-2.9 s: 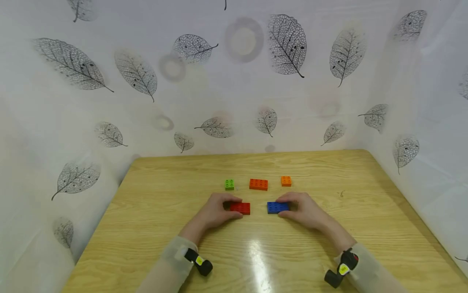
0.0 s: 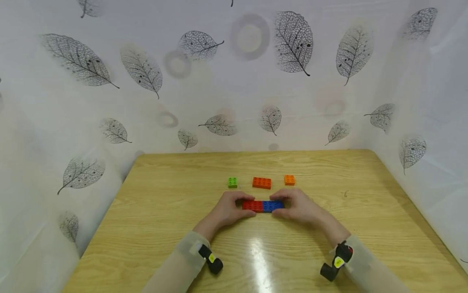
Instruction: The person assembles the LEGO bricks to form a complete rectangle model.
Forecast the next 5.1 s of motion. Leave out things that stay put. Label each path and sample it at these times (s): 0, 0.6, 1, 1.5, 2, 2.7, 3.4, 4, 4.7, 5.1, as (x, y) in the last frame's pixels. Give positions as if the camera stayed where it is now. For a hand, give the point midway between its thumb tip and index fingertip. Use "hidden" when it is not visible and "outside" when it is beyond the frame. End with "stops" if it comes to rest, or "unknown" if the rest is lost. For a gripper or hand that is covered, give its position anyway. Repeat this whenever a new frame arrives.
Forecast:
long dark orange brick: (262, 183) (262, 183) (262, 183) (261, 182) (262, 183) (262, 182) (264, 190) (264, 199) (263, 203) (264, 203)
right hand: (271, 206) (270, 192) (268, 184) (265, 181) (263, 183) (262, 183) (264, 192) (264, 201) (263, 207) (263, 206)

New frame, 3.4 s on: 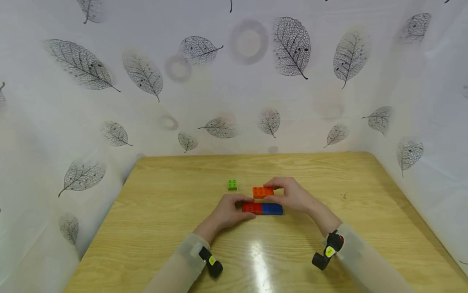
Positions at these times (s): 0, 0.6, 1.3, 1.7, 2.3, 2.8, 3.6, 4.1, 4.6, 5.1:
long dark orange brick: (263, 192) (263, 201) (263, 205) stops
right hand: (264, 194) (264, 203) (263, 209) (262, 208) (264, 207) (263, 207) (275, 195) (284, 182) stops

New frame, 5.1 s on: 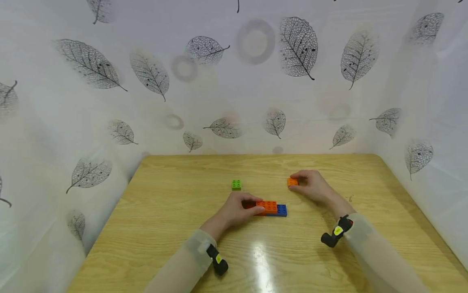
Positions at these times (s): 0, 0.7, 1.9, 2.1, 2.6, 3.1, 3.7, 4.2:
small orange square brick: (292, 182) (290, 184) (284, 202) (283, 206) stops
left hand: (264, 205) (264, 205) (264, 205) (263, 205) (263, 205) (263, 205) (264, 205) (252, 190)
right hand: (289, 183) (288, 185) (280, 205) (279, 207) stops

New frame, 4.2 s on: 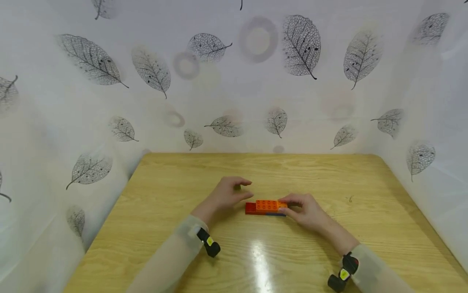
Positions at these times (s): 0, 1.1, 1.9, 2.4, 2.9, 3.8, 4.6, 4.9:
small green square brick: hidden (236, 182) (241, 190) (244, 198) (248, 204) stops
left hand: (252, 189) (239, 184) (243, 190) (247, 199) (252, 206) stops

